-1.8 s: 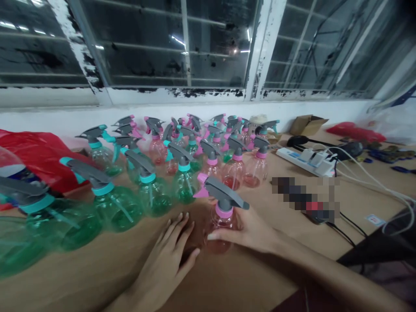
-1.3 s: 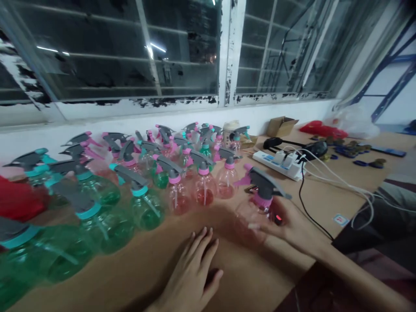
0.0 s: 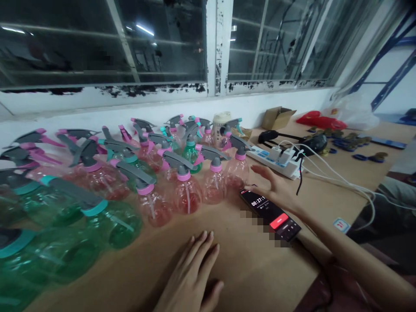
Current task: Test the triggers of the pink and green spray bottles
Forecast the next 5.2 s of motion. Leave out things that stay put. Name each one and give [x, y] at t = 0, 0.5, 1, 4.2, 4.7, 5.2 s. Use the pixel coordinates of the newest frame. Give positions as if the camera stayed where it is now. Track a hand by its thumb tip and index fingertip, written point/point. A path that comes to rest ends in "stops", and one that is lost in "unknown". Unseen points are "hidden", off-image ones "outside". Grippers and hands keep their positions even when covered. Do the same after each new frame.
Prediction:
left hand: [215, 280]/[220, 248] [216, 280]/[220, 249] [197, 300]/[206, 267] unknown
right hand: [248, 189]/[251, 168] [265, 209]/[269, 188] [256, 228]/[259, 206] unknown

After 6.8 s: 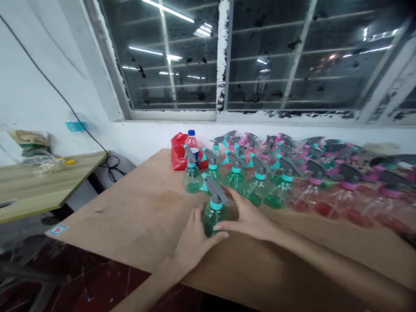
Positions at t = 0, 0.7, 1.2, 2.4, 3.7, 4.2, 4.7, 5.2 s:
green spray bottle: [215, 214] [325, 239] [309, 214] stops
right hand: [218, 227]/[222, 185] [320, 211]/[311, 203] [297, 200]/[290, 193] [299, 199]/[289, 190] [298, 200]/[290, 192] [299, 199]/[289, 188] stops

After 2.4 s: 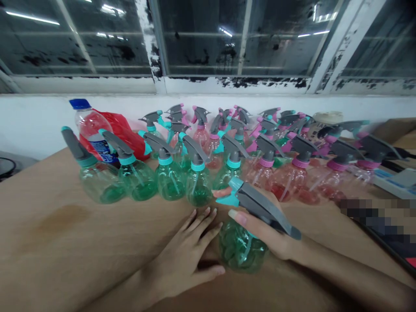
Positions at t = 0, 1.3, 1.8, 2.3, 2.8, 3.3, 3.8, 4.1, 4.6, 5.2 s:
right hand: [232, 216]/[219, 200] [230, 217]/[221, 203] [233, 214]/[222, 194] [232, 213]/[222, 194] [232, 214]/[222, 195] [233, 211]/[231, 216] [234, 213]/[222, 195] [233, 214]/[222, 195] [234, 214]/[222, 195] [235, 210]/[235, 215]

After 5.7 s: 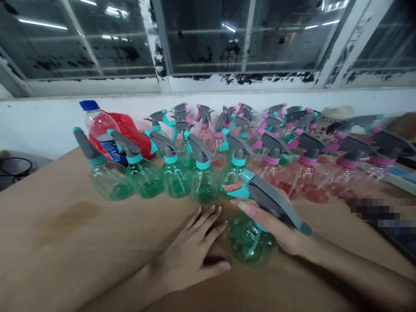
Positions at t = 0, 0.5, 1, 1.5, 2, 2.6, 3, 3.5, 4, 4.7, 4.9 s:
green spray bottle: [253, 231] [253, 232] [253, 231] [258, 235] [254, 233] [204, 250] [86, 288] [44, 223] [63, 196] [62, 187] [62, 187]
green spray bottle: [109, 176] [109, 176] [109, 176] [109, 176] [109, 176] [109, 176] [109, 176] [109, 176] [108, 186] [134, 257] [191, 256]
right hand: [241, 209]/[231, 192] [240, 207]/[230, 192] [239, 208]/[230, 192] [245, 209]/[242, 215] [242, 212]/[231, 195] [187, 222]/[183, 205] [27, 281]/[46, 239] [52, 186]/[79, 165] [78, 165]/[101, 159] [70, 273]/[112, 258] [149, 282]/[167, 223]

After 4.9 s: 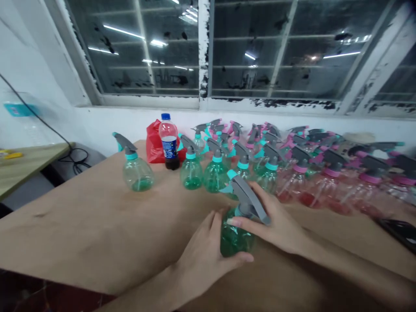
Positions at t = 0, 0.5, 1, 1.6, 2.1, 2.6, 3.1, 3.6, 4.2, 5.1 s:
green spray bottle: [237, 227] [280, 220] [279, 217] [282, 219] stops
left hand: [255, 259]/[233, 215] [263, 257]/[256, 204] [256, 249]/[253, 211] [255, 249]/[252, 212] [254, 249]/[251, 213] [254, 248]/[251, 213] [255, 247]/[251, 216] stops
right hand: [231, 219]/[234, 190] [274, 193]/[266, 182] [277, 197]/[264, 186] [277, 198]/[267, 185] [278, 198]/[268, 185] [277, 199]/[270, 183] [285, 195]/[275, 192] [277, 197]/[268, 184] stops

